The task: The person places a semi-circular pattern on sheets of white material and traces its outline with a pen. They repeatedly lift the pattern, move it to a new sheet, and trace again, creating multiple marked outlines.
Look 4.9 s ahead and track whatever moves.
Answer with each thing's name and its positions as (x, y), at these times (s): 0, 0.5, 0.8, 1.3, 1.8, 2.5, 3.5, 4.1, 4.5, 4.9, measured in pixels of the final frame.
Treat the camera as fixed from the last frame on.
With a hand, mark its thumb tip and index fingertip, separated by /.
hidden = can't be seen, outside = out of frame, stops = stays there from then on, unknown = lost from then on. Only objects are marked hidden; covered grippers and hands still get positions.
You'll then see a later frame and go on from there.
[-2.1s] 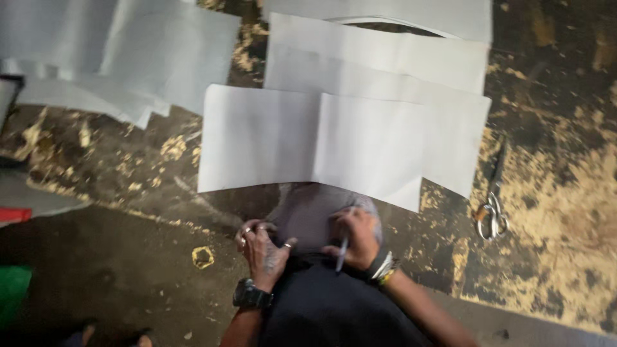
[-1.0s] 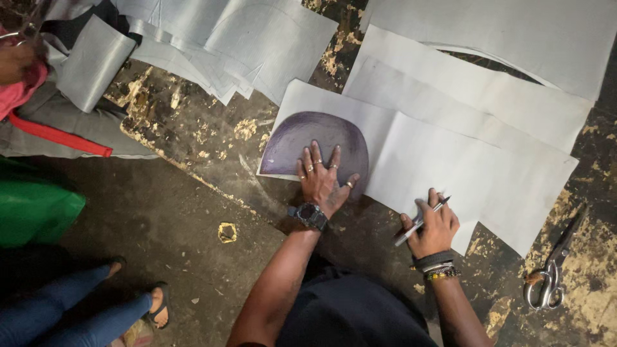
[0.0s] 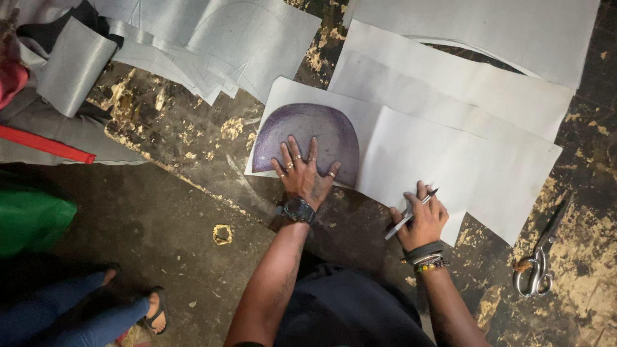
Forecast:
ballpoint pen: (412, 214) (425, 218) (465, 213) (476, 205) (482, 200) (480, 200) (309, 127) (266, 134) (269, 128) (311, 82)
left hand: (338, 162)/(313, 136) (339, 161)/(314, 134) (337, 160)/(312, 134) (336, 160)/(311, 133) (337, 161)/(312, 134) (337, 161)/(313, 134) (334, 167)/(314, 139) (339, 170)/(323, 144) (342, 171)/(321, 146) (343, 161)/(317, 133)
right hand: (393, 211)/(408, 196) (409, 212)/(426, 201) (448, 205)/(474, 202) (459, 196)/(475, 199) (459, 193)/(476, 192) (457, 193)/(473, 193) (297, 138)/(292, 132) (256, 155)/(256, 148) (261, 145)/(258, 142) (297, 97)/(296, 97)

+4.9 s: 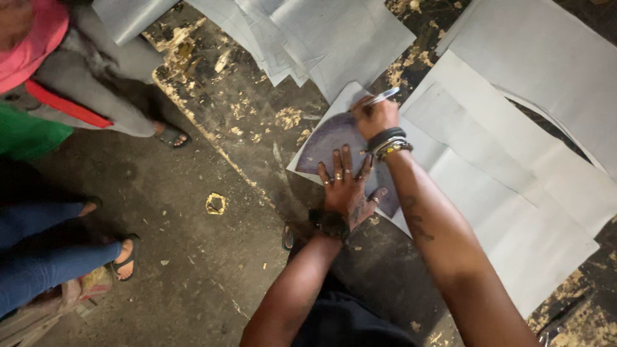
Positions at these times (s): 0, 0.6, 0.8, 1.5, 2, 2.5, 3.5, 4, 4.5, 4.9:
purple semi-circular pattern: (355, 159) (362, 158) (363, 160) (360, 160) (361, 160) (359, 157) (440, 217) (465, 235) stops
ballpoint pen: (379, 98) (427, 183) (412, 245) (344, 189) (328, 183) (378, 194) (519, 314) (512, 327) (507, 322) (505, 323)
left hand: (384, 191)/(368, 153) (386, 191)/(371, 157) (386, 194)/(372, 159) (361, 153)/(366, 149) (364, 147)/(360, 147) (358, 151)/(367, 149) (453, 257)/(450, 214) (479, 278)/(476, 232) stops
right hand: (358, 107)/(357, 107) (414, 173)/(418, 174) (401, 226)/(406, 231) (327, 188)/(324, 182) (312, 183)/(310, 173) (360, 192)/(359, 187) (510, 291)/(508, 285) (490, 308)/(518, 303) (482, 307)/(507, 297) (480, 308)/(504, 297)

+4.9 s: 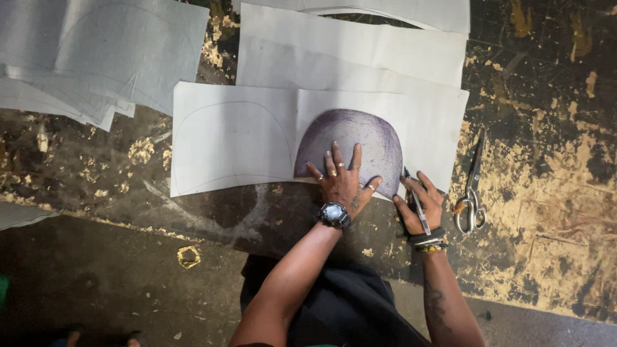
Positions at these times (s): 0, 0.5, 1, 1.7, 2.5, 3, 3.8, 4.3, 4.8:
ballpoint pen: (416, 200) (418, 201) (417, 201) (369, 159) (318, 137) (392, 105) (405, 232) (336, 188) (332, 188)
left hand: (380, 180)/(357, 144) (381, 180)/(358, 145) (381, 180)/(357, 145) (374, 178)/(346, 148) (373, 180)/(354, 153) (380, 184)/(357, 149) (374, 182)/(360, 149) (357, 152)/(353, 155) (352, 153)/(356, 152)
right hand: (396, 200)/(406, 180) (398, 201)/(409, 181) (397, 199)/(408, 180) (345, 167)/(340, 164) (302, 148)/(303, 148) (373, 106)/(374, 111) (387, 229)/(384, 234) (316, 192)/(317, 187) (312, 188)/(315, 183)

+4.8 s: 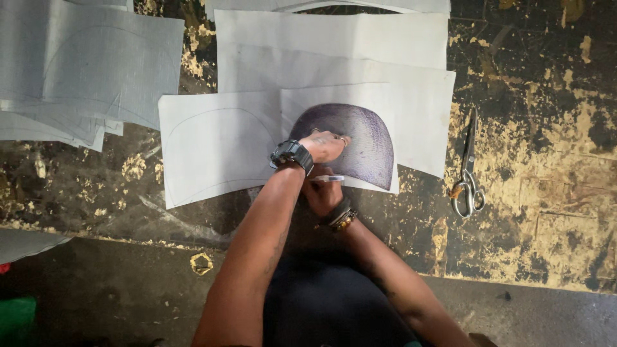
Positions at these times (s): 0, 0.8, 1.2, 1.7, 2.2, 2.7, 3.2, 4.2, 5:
purple semi-circular pattern: (340, 143) (338, 140) (341, 139) (342, 136) (339, 137) (339, 136) (346, 137) (333, 213) (333, 213)
ballpoint pen: (324, 179) (377, 168) (418, 182) (439, 187) (330, 165) (357, 160) (449, 190) (458, 194) (462, 198)
white fabric sheet: (281, 135) (281, 135) (281, 135) (281, 135) (281, 135) (281, 135) (281, 135) (283, 131) (13, 48)
left hand: (341, 142)/(345, 141) (332, 145)/(344, 142) (339, 144)/(349, 140) (348, 137)/(347, 132) (335, 141)/(342, 140) (332, 140)/(342, 138) (355, 151)/(349, 131) (191, 119)/(173, 119) (244, 104)/(207, 83)
right hand: (304, 182)/(307, 177) (360, 168)/(360, 170) (397, 178)/(397, 178) (418, 179)/(416, 182) (314, 172)/(313, 167) (340, 163)/(341, 163) (436, 184)/(433, 187) (441, 186)/(436, 189) (454, 180)/(450, 176)

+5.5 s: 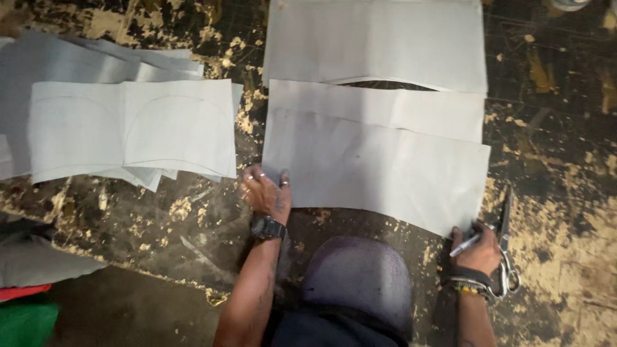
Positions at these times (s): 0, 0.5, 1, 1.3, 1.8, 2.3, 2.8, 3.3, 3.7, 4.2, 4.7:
purple semi-circular pattern: (358, 280) (358, 280) (356, 273) (355, 274) (353, 277) (348, 279) (331, 265) (311, 212) (307, 207) stops
ballpoint pen: (466, 245) (476, 262) (408, 274) (407, 276) (406, 280) (395, 277) (416, 265) (407, 260) (408, 258) (409, 258) (409, 249)
white fabric sheet: (376, 169) (368, 185) (374, 194) stops
left hand: (286, 174)/(263, 169) (274, 188)/(262, 186) (342, 269)/(318, 245) (340, 268)/(319, 249) (336, 267)/(310, 248) (333, 265)/(309, 248) (310, 224)/(296, 204) (340, 218)/(320, 190) (344, 226)/(322, 199) (343, 219)/(319, 196) (343, 220)/(318, 196)
right hand: (460, 230)/(475, 227) (468, 242)/(477, 243) (393, 264)/(412, 257) (389, 267)/(407, 259) (387, 272)/(402, 264) (376, 271)/(390, 262) (395, 254)/(412, 240) (390, 249)/(400, 238) (391, 246)/(400, 235) (393, 248)/(402, 236) (393, 236)/(401, 225)

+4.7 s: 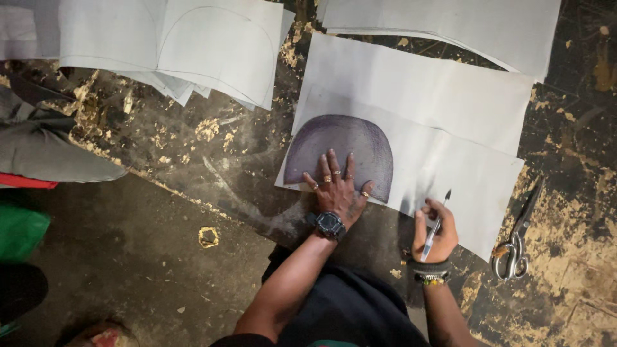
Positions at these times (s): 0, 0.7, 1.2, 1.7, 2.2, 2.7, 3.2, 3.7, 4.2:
ballpoint pen: (436, 226) (332, 147) (302, 156) (301, 154) (365, 109) (421, 226) (364, 203) (327, 189) (375, 180)
left hand: (370, 182)/(350, 153) (373, 191)/(353, 155) (371, 189)/(353, 157) (371, 189)/(353, 159) (373, 183)/(351, 153) (375, 184)/(355, 154) (363, 159)/(351, 157) (350, 145)/(344, 148) (356, 144)/(343, 150)
right hand: (422, 210)/(434, 200) (310, 151)/(312, 144) (286, 169)/(291, 166) (289, 166)/(289, 163) (348, 109)/(353, 111) (401, 209)/(403, 213) (340, 211)/(338, 202) (310, 193)/(309, 188) (357, 185)/(356, 179)

